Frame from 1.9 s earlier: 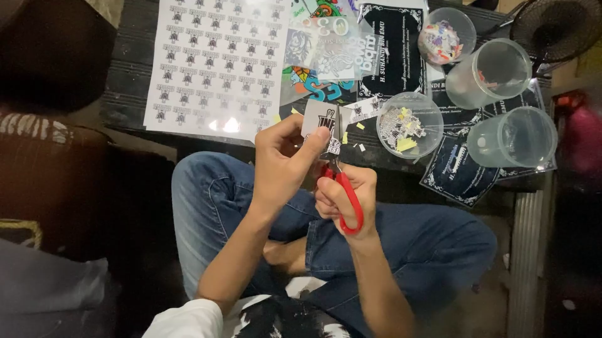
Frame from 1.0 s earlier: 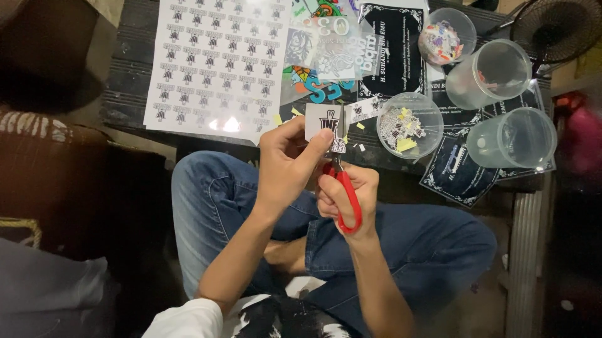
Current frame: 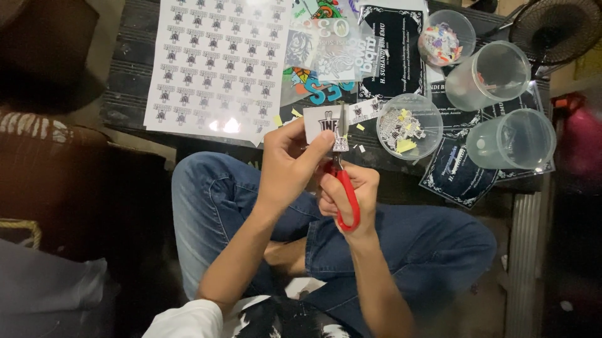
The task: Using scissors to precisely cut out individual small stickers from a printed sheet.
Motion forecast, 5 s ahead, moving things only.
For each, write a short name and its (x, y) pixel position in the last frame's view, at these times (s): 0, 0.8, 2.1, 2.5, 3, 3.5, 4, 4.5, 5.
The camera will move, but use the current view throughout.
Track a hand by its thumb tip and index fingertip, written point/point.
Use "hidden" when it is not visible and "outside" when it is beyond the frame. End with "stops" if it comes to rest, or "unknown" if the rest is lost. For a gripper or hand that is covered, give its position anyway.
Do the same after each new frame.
red-handled scissors: (339, 168) (337, 175) (339, 172) (339, 172) (338, 172) (339, 172) (341, 171) (342, 169) (361, 148)
small white sticker with black logo: (325, 128) (329, 139) (321, 135) (319, 137) (320, 139) (322, 140) (329, 141) (328, 141) (320, 130)
left hand: (332, 137)/(332, 140) (329, 138)/(331, 147) (326, 125)/(329, 135) (321, 129)/(322, 140) (323, 132)/(326, 134) (325, 134)/(328, 135) (331, 134)/(334, 136) (331, 135)/(333, 136) (322, 120)/(323, 134)
right hand: (320, 171)/(335, 198) (321, 178)/(334, 197) (320, 179)/(337, 201) (320, 179)/(329, 194) (319, 178)/(331, 197) (320, 178)/(334, 196) (321, 175)/(338, 196) (323, 171)/(336, 190) (346, 145)/(345, 171)

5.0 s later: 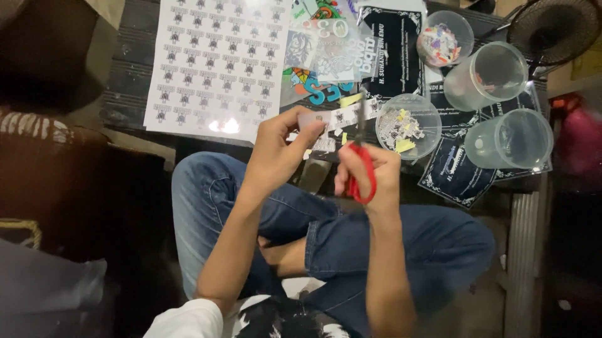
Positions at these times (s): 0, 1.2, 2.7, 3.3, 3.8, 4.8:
red-handled scissors: (358, 147) (385, 134) (345, 167) stops
left hand: (320, 120)/(321, 134) (328, 131)/(328, 154) (329, 128)/(334, 156) stops
right hand: (344, 145)/(343, 171) (351, 149)/(368, 123) (326, 183)/(335, 198) (324, 181)/(324, 189) (328, 180)/(335, 201) (326, 177)/(337, 202)

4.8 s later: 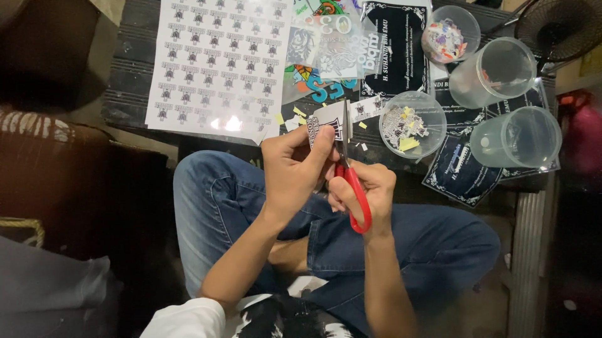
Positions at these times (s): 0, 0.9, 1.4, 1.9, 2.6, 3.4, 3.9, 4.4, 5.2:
small white sticker with black logo: (327, 127) (327, 128) (330, 130) (328, 133) (330, 147) (338, 150) (335, 147) (334, 147) (326, 144)
left hand: (329, 125)/(336, 156) (330, 128)/(334, 159) (335, 129)/(335, 160) (332, 139)/(330, 122) (325, 140)/(329, 141) (330, 141)/(334, 145) (329, 137)/(334, 140) (327, 135)/(332, 137) (325, 129)/(330, 133)

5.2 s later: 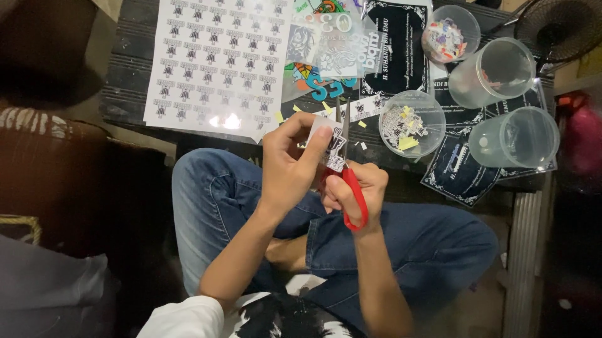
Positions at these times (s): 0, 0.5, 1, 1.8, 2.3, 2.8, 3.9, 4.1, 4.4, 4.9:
small white sticker with black logo: (328, 144) (319, 138) (313, 134) (312, 135) (310, 134) (310, 134) (320, 134) (319, 134) (315, 134) (313, 132)
left hand: (327, 129)/(332, 133) (326, 129)/(330, 129) (321, 125)/(325, 124) (324, 127)/(322, 126) (325, 127)/(318, 126) (325, 126)/(319, 125) (334, 128)/(327, 128) (334, 127)/(329, 129) (329, 128)/(322, 129) (330, 127)/(321, 125)
right hand: (329, 176)/(339, 203) (328, 179)/(338, 205) (324, 181)/(332, 201) (324, 183)/(328, 197) (328, 186)/(327, 197) (328, 185)/(329, 200) (324, 181)/(329, 205) (323, 179)/(329, 207) (320, 181)/(328, 211) (331, 185)/(335, 199)

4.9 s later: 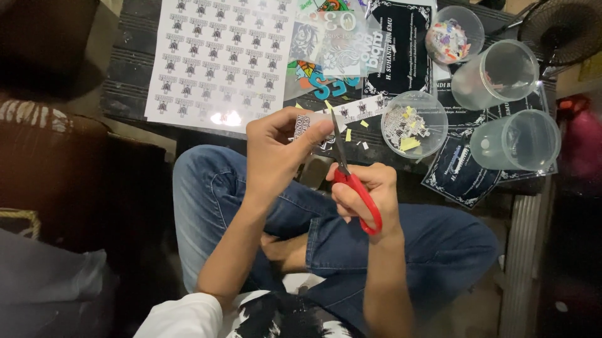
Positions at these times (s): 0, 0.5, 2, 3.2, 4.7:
small white sticker with black logo: (315, 130) (317, 127) (321, 119) (325, 121) (328, 122)
left hand: (332, 125)/(323, 123) (326, 122)/(321, 120) (330, 129)/(333, 140) (323, 127)/(327, 138) (326, 127)/(332, 137)
right hand: (332, 183)/(336, 198) (326, 178)/(321, 183) (332, 180)/(330, 191) (334, 189)/(327, 189) (328, 182)/(325, 188)

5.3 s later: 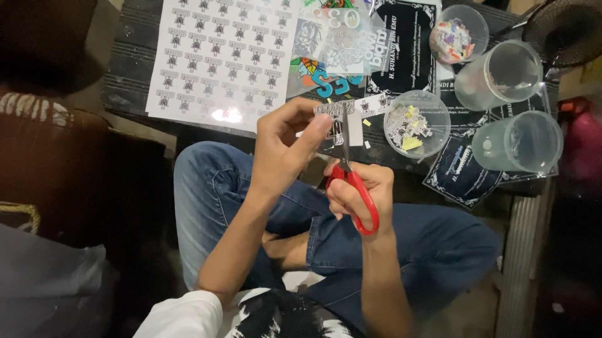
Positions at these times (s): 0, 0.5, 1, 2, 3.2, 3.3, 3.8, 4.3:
red-handled scissors: (346, 167) (348, 165) (346, 169) (349, 166) (393, 127) (402, 128) (348, 157) (347, 154)
small white sticker with black logo: (334, 123) (328, 130) (333, 133) (336, 133) (355, 116) (358, 118) (328, 111) (340, 115)
left hand: (328, 118)/(331, 118) (329, 124)/(334, 132) (334, 126)/(336, 136) (339, 126)/(343, 133) (352, 121)/(353, 130) (353, 123)/(354, 129) (324, 117)/(332, 124) (336, 123)/(340, 128)
right hand: (331, 180)/(328, 185) (333, 178)/(334, 193) (328, 180)/(337, 205) (332, 172)/(340, 202) (361, 128)/(373, 122) (365, 127)/(375, 121) (326, 185)/(333, 166) (329, 176)/(331, 164)

